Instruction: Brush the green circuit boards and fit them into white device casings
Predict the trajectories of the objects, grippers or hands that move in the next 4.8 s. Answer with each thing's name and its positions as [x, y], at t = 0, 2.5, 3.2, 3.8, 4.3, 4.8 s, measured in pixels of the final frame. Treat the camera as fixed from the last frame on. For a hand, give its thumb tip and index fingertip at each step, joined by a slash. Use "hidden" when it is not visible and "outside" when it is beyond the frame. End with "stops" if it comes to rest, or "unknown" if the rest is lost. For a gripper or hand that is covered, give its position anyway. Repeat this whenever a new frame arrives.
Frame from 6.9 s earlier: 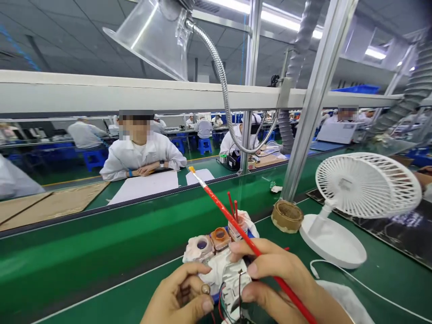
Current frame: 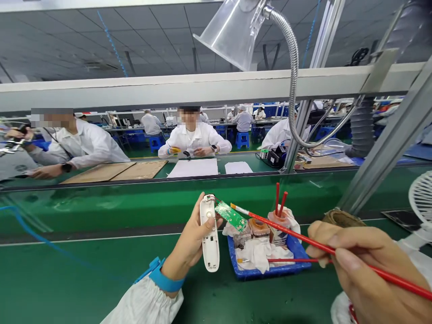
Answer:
red-handled brush: [327, 249] hidden [263, 247] stops
white device casing: [210, 233] [205, 245] [211, 224] [222, 229] [208, 213] [211, 221]
green circuit board with display: [232, 216] [237, 234] [230, 237] [248, 273] [212, 253] [213, 260]
left hand: [214, 213]/[203, 192] [213, 218]/[207, 196] [212, 227]/[216, 205] [213, 241]/[228, 226] [206, 221]/[219, 219] [207, 229]/[222, 223]

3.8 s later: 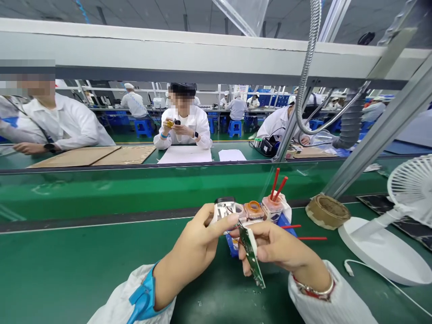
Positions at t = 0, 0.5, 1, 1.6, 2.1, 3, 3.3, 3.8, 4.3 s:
white device casing: [225, 214] [208, 199] [211, 206] [212, 205] [218, 209] [221, 231] [219, 230] [220, 235] [232, 240]
green circuit board with display: [251, 255] [213, 238] [215, 244] [226, 244] [234, 230] [236, 226] [231, 227] [229, 230] [244, 223]
left hand: [214, 226]/[235, 211] [206, 207]/[219, 204] [208, 215]/[224, 208] [206, 216]/[225, 209] [213, 223]/[230, 209] [228, 220]/[235, 207] [226, 219]/[238, 211] [226, 220]/[237, 212] [232, 227]/[220, 193]
right hand: [258, 256]/[235, 239] [223, 239]/[226, 219] [217, 249]/[216, 225] [221, 246]/[216, 232] [227, 234]/[228, 227] [231, 220]/[227, 221] [224, 226]/[227, 209] [224, 230]/[231, 209] [237, 223]/[233, 206]

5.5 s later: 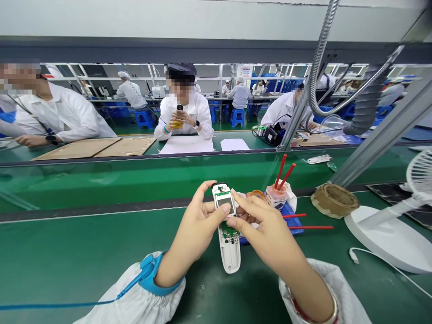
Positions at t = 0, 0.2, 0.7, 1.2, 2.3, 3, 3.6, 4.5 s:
white device casing: [227, 229] [224, 226] [221, 216] [220, 212] [224, 223] [222, 214] [221, 222] [223, 217]
green circuit board with display: [227, 217] [224, 215] [220, 206] [219, 206] [221, 210] [220, 203] [219, 212] [224, 211]
left hand: [230, 203]/[219, 184] [227, 200]/[217, 181] [222, 195]/[212, 177] [221, 198]/[210, 175] [225, 195]/[222, 184] [226, 189]/[220, 184] [228, 205]/[219, 188] [235, 211]/[225, 190]
right hand: [230, 216]/[227, 191] [228, 216]/[226, 187] [226, 215]/[234, 225] [225, 215]/[233, 223] [218, 214]/[215, 233] [218, 205]/[217, 218] [215, 221]/[210, 232] [222, 219]/[216, 209]

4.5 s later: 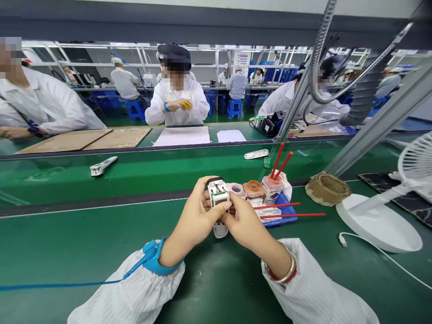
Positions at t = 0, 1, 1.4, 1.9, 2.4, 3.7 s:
white device casing: [219, 207] [200, 146] [199, 151] [201, 168] [197, 178] [229, 154]
green circuit board with display: [219, 202] hidden hidden [201, 163] [196, 172] hidden
white device casing: [257, 154] [257, 154] [257, 154] [257, 154] [257, 154] [173, 163]
green circuit board: [267, 163] [267, 163] [267, 163] [267, 163] [267, 163] [189, 159]
left hand: [230, 201]/[220, 180] [209, 149]/[207, 147] [204, 150]/[201, 149] [204, 148]/[208, 152] [198, 155]/[202, 158] [177, 158]/[177, 157]
right hand: [217, 209]/[211, 200] [286, 215]/[270, 218] [283, 207]/[266, 209] [270, 213]/[257, 219] [242, 213]/[235, 210] [267, 203]/[261, 207]

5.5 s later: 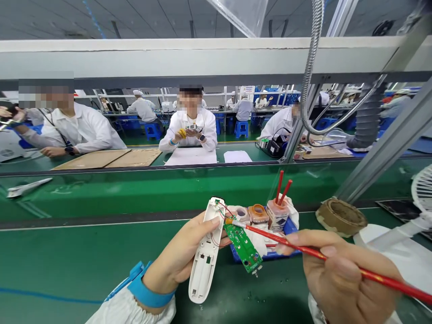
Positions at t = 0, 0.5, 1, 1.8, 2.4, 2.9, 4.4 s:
red-handled brush: [324, 257] [333, 241] [341, 227] [308, 215] [322, 253] [332, 228] [270, 233]
white device casing: [207, 250] [208, 249] [191, 236] [187, 229] [202, 244] stops
green circuit board: [243, 248] [244, 251] [224, 223] [219, 212] [235, 234] [232, 227] [234, 230]
left hand: [223, 218]/[228, 214] [225, 220]/[231, 217] [203, 206]/[207, 204] [194, 201]/[199, 199] [216, 212]/[219, 211] [212, 209]/[217, 211] [205, 226]/[205, 190]

